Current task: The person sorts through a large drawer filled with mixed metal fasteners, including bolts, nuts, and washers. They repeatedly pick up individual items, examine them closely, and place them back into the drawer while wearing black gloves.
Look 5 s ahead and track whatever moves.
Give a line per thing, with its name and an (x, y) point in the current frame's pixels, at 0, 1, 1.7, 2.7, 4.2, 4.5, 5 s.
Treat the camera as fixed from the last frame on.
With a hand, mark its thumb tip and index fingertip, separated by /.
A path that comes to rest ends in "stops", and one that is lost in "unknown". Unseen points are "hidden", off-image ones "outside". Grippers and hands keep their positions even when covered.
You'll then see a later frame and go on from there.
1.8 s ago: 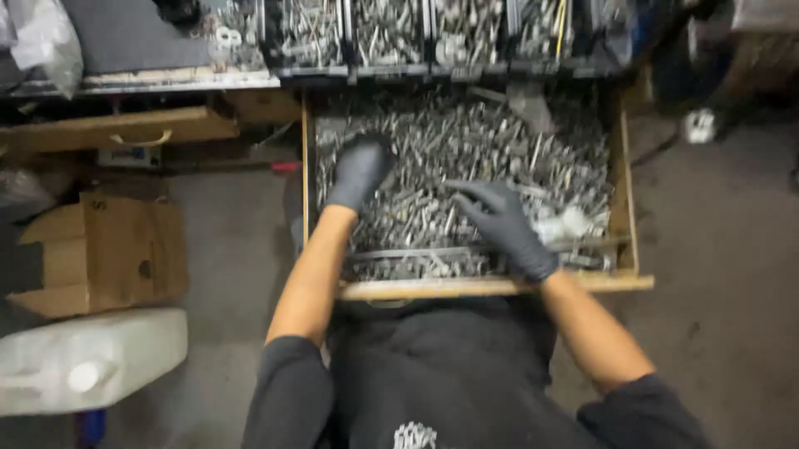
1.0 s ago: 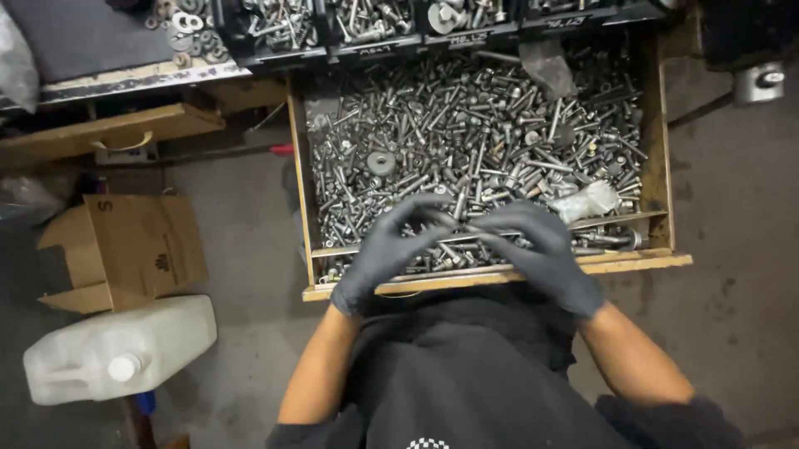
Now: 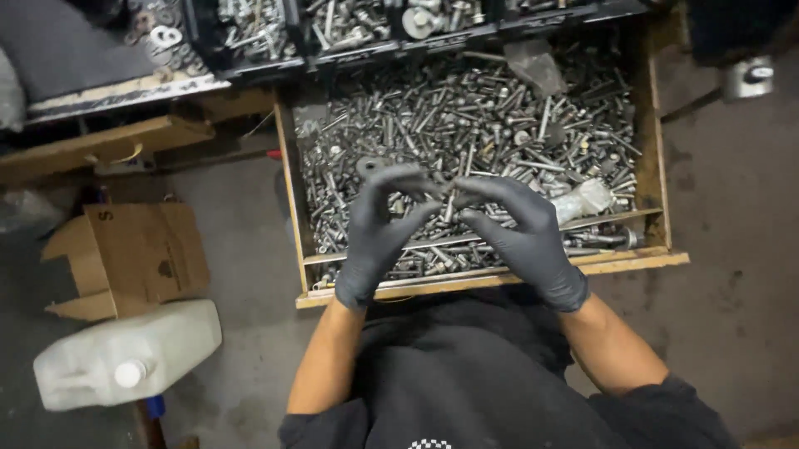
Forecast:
slim steel bolt: (454, 190) (430, 203) (470, 199) hidden hidden hidden hidden
left hand: (447, 204)/(419, 166) (278, 61)/(263, 60) (363, 104)/(358, 109) (335, 102)/(332, 105) (463, 199)/(468, 168) (470, 218)/(480, 192) (382, 129)/(373, 151)
right hand: (459, 213)/(460, 182) (446, 223)/(433, 200) (482, 213)/(468, 195) (464, 266)/(453, 244) (587, 91)/(607, 79) outside (542, 130)/(540, 121)

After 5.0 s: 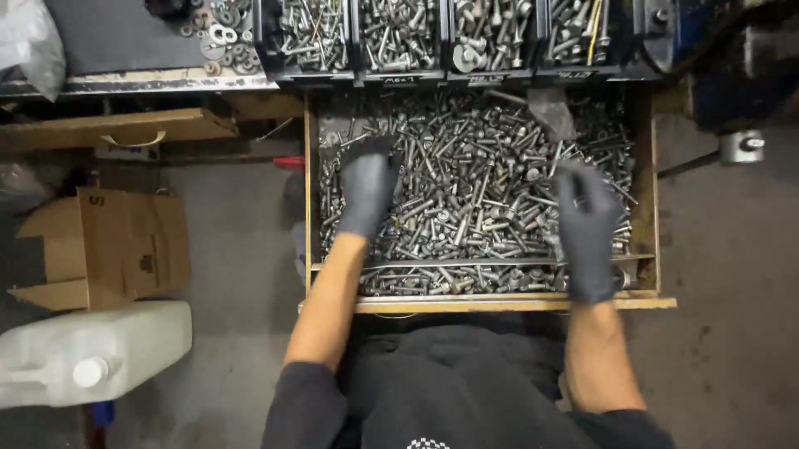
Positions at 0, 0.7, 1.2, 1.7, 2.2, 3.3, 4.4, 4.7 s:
flanged steel bolt: hidden (488, 216) (529, 271) (523, 276) hidden hidden hidden hidden
left hand: (402, 154)/(389, 173) (493, 224)/(495, 210) (530, 276)/(527, 254) (427, 183)/(427, 167) (457, 142)/(449, 118) (518, 250)/(516, 237) (442, 187)/(440, 161) (453, 136)/(453, 123)
right hand: (557, 174)/(557, 165) (482, 226)/(494, 195) (515, 286)/(532, 254) (521, 283)/(518, 260) (532, 269)/(528, 247) (503, 259)/(531, 213) (650, 110)/(653, 98) (587, 178)/(592, 165)

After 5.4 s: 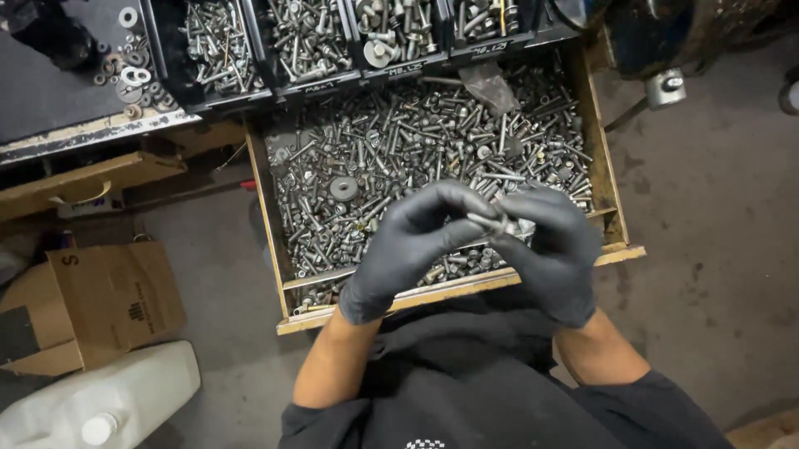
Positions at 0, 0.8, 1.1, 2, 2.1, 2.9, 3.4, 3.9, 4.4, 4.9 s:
flanged silver bolt: (489, 223) (538, 147) hidden hidden hidden hidden hidden hidden hidden hidden
left hand: (488, 231)/(489, 208) (476, 199)/(453, 137) (430, 196)/(416, 150) (444, 134)/(442, 124) (443, 134)/(440, 127) (288, 216)/(304, 205) (321, 155)/(319, 149) (321, 142)/(316, 138) (367, 244)/(340, 184) (281, 211)/(275, 198)
right hand: (488, 235)/(509, 201) (530, 145)/(563, 144) outside (524, 147)/(520, 129) (511, 151)/(506, 133) (344, 75)/(335, 28) (446, 152)/(437, 139) (437, 166)/(427, 152) (383, 255)/(389, 245) (304, 61)/(296, 50)

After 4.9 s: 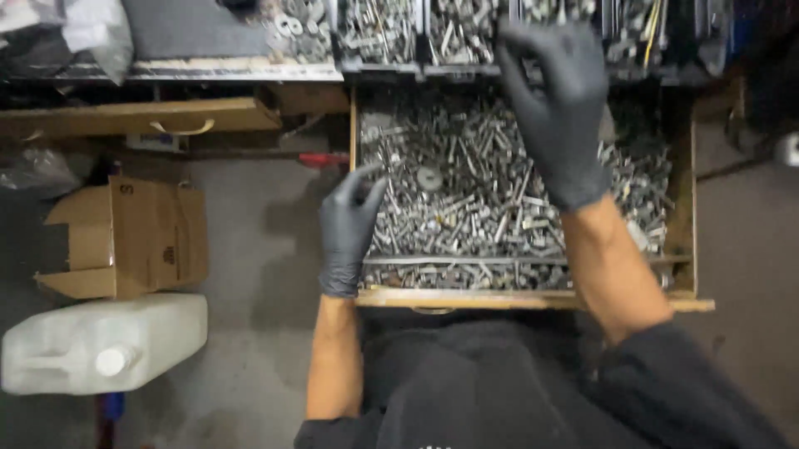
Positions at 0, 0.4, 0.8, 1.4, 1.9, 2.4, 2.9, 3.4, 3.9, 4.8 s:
steel bolt with captive washer: hidden hidden (433, 143) (533, 227) (538, 229) (646, 163) hidden hidden hidden hidden
left hand: (385, 184)/(382, 169) (388, 143)/(389, 138) (439, 146)/(432, 142) (532, 224)/(525, 214) (538, 235)/(535, 209) (521, 214)/(523, 168) (418, 165)/(417, 156) (429, 145)/(429, 137) (570, 246)/(569, 191) (465, 187)/(473, 160)
right hand: (501, 44)/(504, 31) (509, 134)/(504, 127) (493, 163)/(494, 141) (523, 243)/(540, 213) (536, 245)/(551, 211) (639, 161)/(655, 164) (719, 94)/(712, 84) (621, 155)/(623, 146) (568, 239)/(574, 210) (748, 47)/(767, 16)

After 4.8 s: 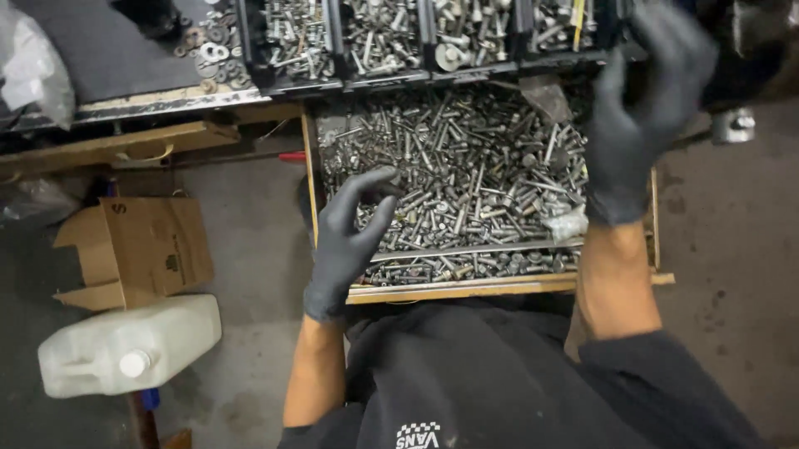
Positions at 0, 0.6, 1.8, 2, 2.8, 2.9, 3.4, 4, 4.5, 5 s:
long silver bolt: hidden hidden (457, 232) (438, 211) hidden hidden hidden hidden hidden hidden
rusty flanged bolt: hidden hidden hidden hidden hidden hidden hidden (385, 157) (471, 241) (598, 75)
left hand: (391, 199)/(394, 173) (400, 151)/(396, 142) (453, 252)/(441, 236) (445, 251)/(427, 237) (381, 192)/(384, 188) (372, 175)/(373, 162) (391, 156)/(383, 141) (396, 167)/(393, 156) (495, 276)/(478, 232) (445, 238)/(442, 212)
right hand: (631, 40)/(637, 12) (560, 135)/(550, 129) (463, 229)/(471, 192) (435, 246)/(415, 228) (466, 73)/(463, 38) (478, 111)/(474, 82) (464, 160)/(453, 142) (451, 179)/(443, 157) (477, 242)/(488, 225) (613, 87)/(618, 80)

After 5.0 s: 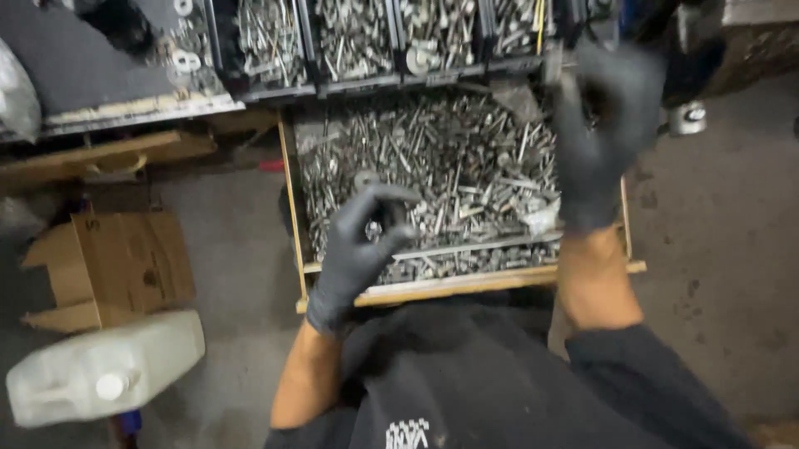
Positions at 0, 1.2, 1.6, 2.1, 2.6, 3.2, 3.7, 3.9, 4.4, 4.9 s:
steel hex bolt: hidden (442, 192) (463, 226) (476, 231) hidden hidden hidden hidden hidden hidden
steel washer: hidden (452, 194) (469, 226) (442, 225) hidden hidden hidden hidden hidden hidden
shiny short bolt: hidden hidden hidden hidden hidden hidden (349, 168) (388, 208) (376, 218) (377, 237)
left hand: (419, 229)/(417, 204) (437, 194)/(408, 165) (468, 238)/(446, 201) (457, 244)/(445, 206) (187, 72)/(163, 65) (349, 172)/(343, 167) (363, 172)/(358, 160) (396, 213)/(389, 191) (382, 220)/(371, 203) (392, 249)/(383, 223)
right hand: (570, 76)/(576, 70) (448, 207)/(457, 182) (466, 230)/(478, 215) (482, 237)/(490, 223) (473, 245)/(462, 222) (437, 228)/(426, 213) (424, 225)/(412, 206) (396, 232)/(396, 198) (380, 231)/(383, 216) (384, 241)/(376, 230)

